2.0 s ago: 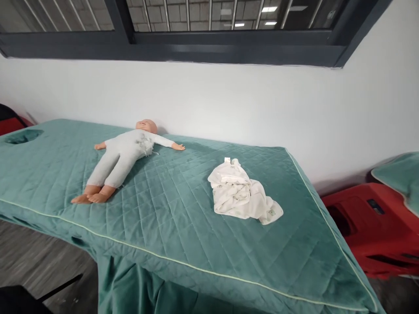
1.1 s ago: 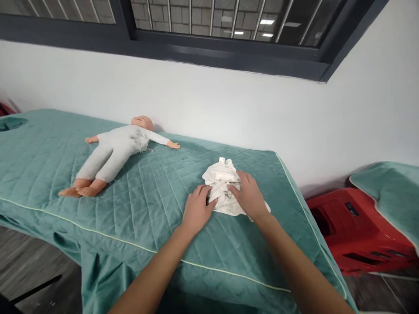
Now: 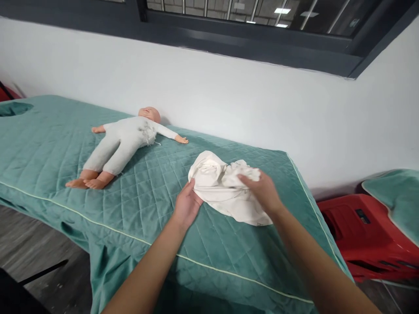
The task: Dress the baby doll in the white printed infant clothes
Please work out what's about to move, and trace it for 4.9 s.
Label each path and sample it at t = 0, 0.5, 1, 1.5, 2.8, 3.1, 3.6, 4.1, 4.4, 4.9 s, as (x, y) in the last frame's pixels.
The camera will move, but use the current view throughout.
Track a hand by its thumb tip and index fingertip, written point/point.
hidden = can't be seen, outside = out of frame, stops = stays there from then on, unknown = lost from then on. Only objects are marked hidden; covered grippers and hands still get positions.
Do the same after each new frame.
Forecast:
white printed long-sleeved infant shirt: (223, 195) (229, 191) (227, 191) (227, 191) (226, 191) (210, 182) (244, 178) (221, 181) (212, 202) (211, 201)
crumpled white printed infant pants: (240, 174) (339, 195) (295, 202) (297, 197) (295, 192) stops
left hand: (196, 177)/(202, 171) (196, 178)/(202, 172) (197, 179)/(201, 173) (197, 179)/(201, 172) (231, 143)/(223, 153) (268, 112)/(245, 130) (188, 133)/(195, 132) (184, 144)/(176, 144) (183, 171)/(185, 170) (199, 175)/(198, 164)
right hand: (239, 174)/(241, 170) (353, 170)/(348, 161) (290, 204)/(299, 192) (298, 192)/(302, 181) (269, 179)/(276, 145) (243, 121)/(234, 105) (288, 156)/(283, 156) (317, 167)/(303, 164) (248, 184)/(245, 176) (220, 178)/(232, 177)

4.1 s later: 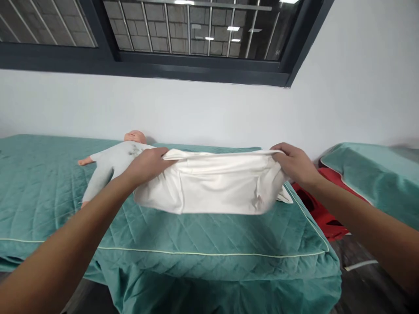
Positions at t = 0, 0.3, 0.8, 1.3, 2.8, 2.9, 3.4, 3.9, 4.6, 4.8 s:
white printed long-sleeved infant shirt: (213, 181) (208, 201) (206, 200) (205, 189) (209, 175) (209, 176) (208, 175) (207, 176) (211, 175) (213, 176)
left hand: (176, 158)/(169, 160) (179, 180)/(180, 180) (193, 181)/(190, 172) (194, 174)/(189, 163) (205, 169)/(199, 163) (205, 170)/(200, 164) (197, 187)/(196, 190) (196, 187)/(194, 191) (158, 170)/(160, 166) (153, 165)/(159, 161)
right hand: (275, 155)/(267, 155) (234, 179)/(231, 173) (212, 180)/(221, 176) (215, 173)/(222, 164) (211, 168)/(219, 162) (210, 171)/(218, 164) (224, 191)/(226, 193) (225, 190)/(230, 196) (190, 166)/(193, 160) (189, 168)/(191, 161)

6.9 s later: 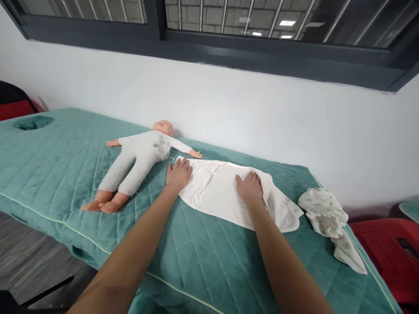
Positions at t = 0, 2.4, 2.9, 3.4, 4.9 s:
baby doll with white cloth body: (144, 151) (155, 142) (233, 177) (242, 182) (248, 190)
white printed long-sleeved infant shirt: (229, 192) (265, 205) (265, 205) (265, 205) (216, 195)
left hand: (190, 167)/(191, 161) (136, 130)/(149, 139) unknown
right hand: (240, 175)/(253, 172) (162, 114)/(172, 116) (239, 147)/(252, 145) (249, 150)/(256, 150) (217, 169)/(222, 167)

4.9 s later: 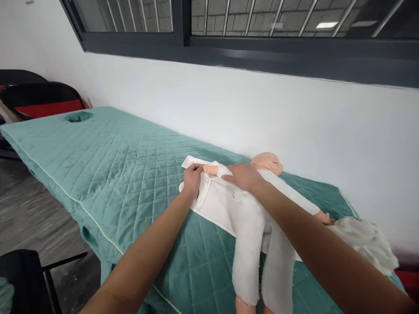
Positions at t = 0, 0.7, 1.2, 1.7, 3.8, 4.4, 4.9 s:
baby doll with white cloth body: (257, 202) (259, 204) (262, 202) (258, 202) (242, 197) stops
white printed long-sleeved infant shirt: (219, 202) (220, 205) (219, 198) (218, 202) (232, 192) (230, 192) (236, 192)
left hand: (204, 167)/(205, 167) (220, 175)/(220, 179) (211, 171)/(209, 173) (226, 166)/(224, 168) (198, 172)/(199, 169) (194, 167)/(189, 161) (205, 220)/(209, 207)
right hand: (224, 175)/(230, 174) (224, 175)/(228, 171) (295, 195)/(297, 190) (288, 194)/(285, 189) (267, 193)/(265, 182) stops

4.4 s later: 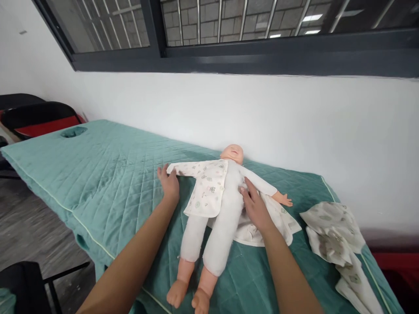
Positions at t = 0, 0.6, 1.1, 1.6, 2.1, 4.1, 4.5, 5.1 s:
baby doll with white cloth body: (219, 192) (219, 192) (219, 192) (218, 186) (217, 182) hidden (213, 193) (213, 193)
white printed long-sleeved infant shirt: (209, 188) (209, 187) (209, 187) (207, 186) (247, 225) (249, 203) (229, 183) (226, 184)
left hand: (177, 168)/(172, 162) (187, 216)/(190, 204) (179, 210)/(185, 205) unknown
right hand: (241, 186)/(244, 176) (241, 188)/(244, 177) (239, 188)/(242, 177) (233, 191)/(235, 177) (237, 192)/(233, 178) (253, 179)/(250, 174) (226, 196)/(228, 174) (215, 201)/(214, 181)

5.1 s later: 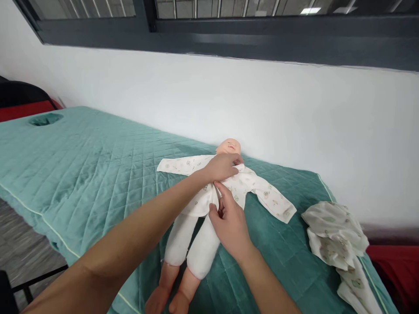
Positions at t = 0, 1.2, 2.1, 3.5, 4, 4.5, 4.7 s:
white printed long-sleeved infant shirt: (226, 183) (217, 184) (216, 186) (217, 187) (218, 186) (217, 186) (214, 186)
left hand: (234, 170)/(243, 164) (231, 164)/(232, 152) (177, 213)/(183, 201) (184, 172)/(194, 175) (156, 155)/(163, 152) (152, 156)/(158, 152) (165, 164)/(163, 159)
right hand: (214, 204)/(213, 180) (210, 202)/(211, 184) (230, 225)/(241, 209) (277, 200)/(272, 193) (289, 204)/(289, 198) (290, 205)/(308, 197) (239, 212)/(254, 193)

